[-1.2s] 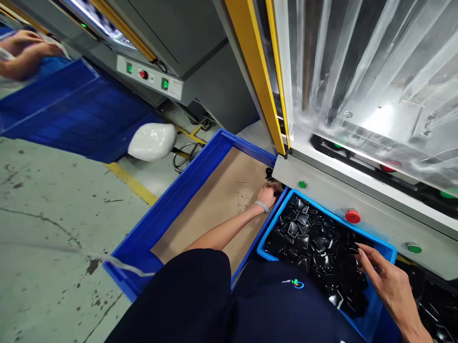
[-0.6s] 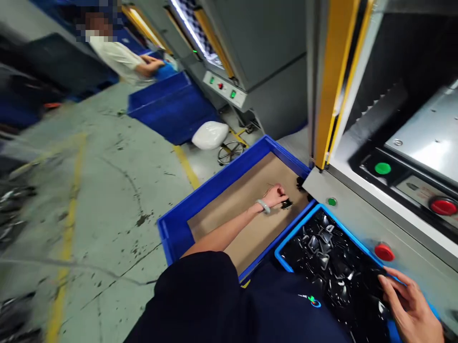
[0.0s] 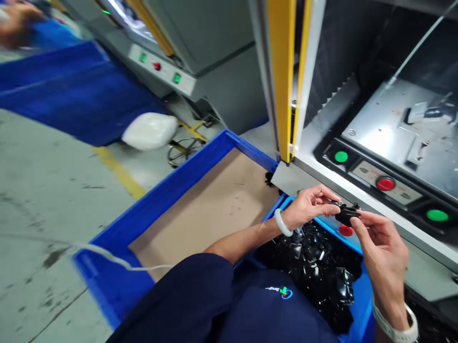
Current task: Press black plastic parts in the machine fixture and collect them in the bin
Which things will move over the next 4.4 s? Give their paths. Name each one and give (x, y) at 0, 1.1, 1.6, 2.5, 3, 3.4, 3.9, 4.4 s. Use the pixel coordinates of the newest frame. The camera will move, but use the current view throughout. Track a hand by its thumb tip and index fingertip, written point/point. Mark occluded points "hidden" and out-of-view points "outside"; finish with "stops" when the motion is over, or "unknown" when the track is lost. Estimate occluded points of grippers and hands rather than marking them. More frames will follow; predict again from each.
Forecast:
black plastic buckle part: (346, 212) (426, 107) (452, 113) (454, 114) (455, 116) (438, 116) stops
black plastic buckle part: (438, 111) (453, 109) hidden hidden hidden hidden hidden hidden
left hand: (344, 211)/(337, 202) (420, 104)/(416, 105) (435, 114)/(437, 108) (385, 150)/(414, 151) (398, 132)/(436, 121) (305, 196)/(315, 188) (265, 179)/(269, 175) (274, 174)/(271, 175)
right hand: (354, 219)/(359, 214) (436, 105)/(456, 106) unknown

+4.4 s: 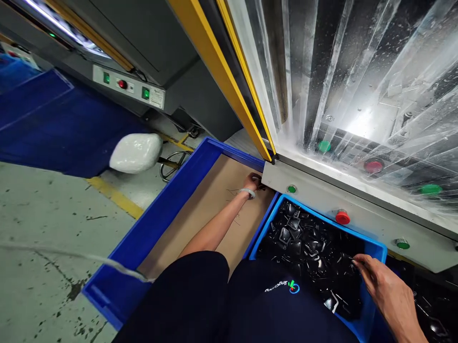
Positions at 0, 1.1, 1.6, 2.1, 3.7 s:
black plastic buckle part: (418, 80) (418, 80) (437, 65) hidden hidden
black plastic buckle part: (256, 179) (351, 189) (404, 70) (428, 77) hidden
left hand: (265, 173)/(262, 174) (352, 192)/(358, 184) (401, 64)/(396, 70) (392, 104)/(397, 93) (262, 180)/(265, 182)
right hand: (354, 265)/(354, 262) (357, 194)/(357, 193) (424, 75)/(442, 67) (441, 296)/(446, 269) (350, 255)/(346, 246)

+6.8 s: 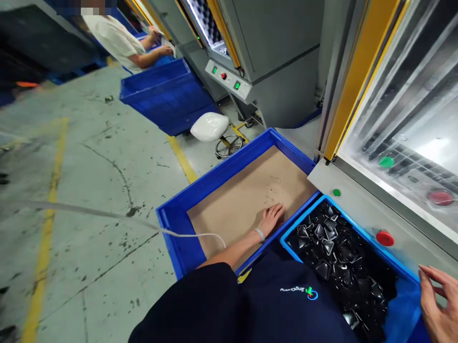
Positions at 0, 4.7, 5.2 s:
left hand: (280, 219)/(285, 208) (423, 284)/(405, 276) (339, 229)/(344, 218)

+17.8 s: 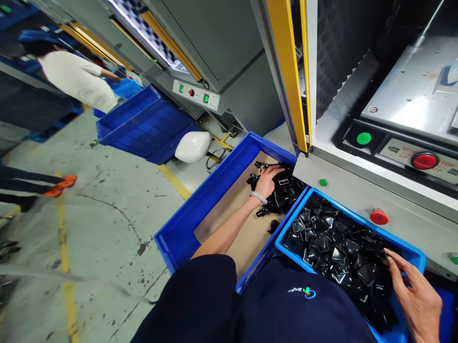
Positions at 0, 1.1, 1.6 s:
black rectangular plastic frame: hidden (355, 198) (384, 204)
left hand: (277, 182)/(285, 174) (348, 193)/(348, 191) (378, 198)/(386, 195)
right hand: (391, 263)/(388, 251) (412, 265)/(402, 258) (424, 222)/(424, 224)

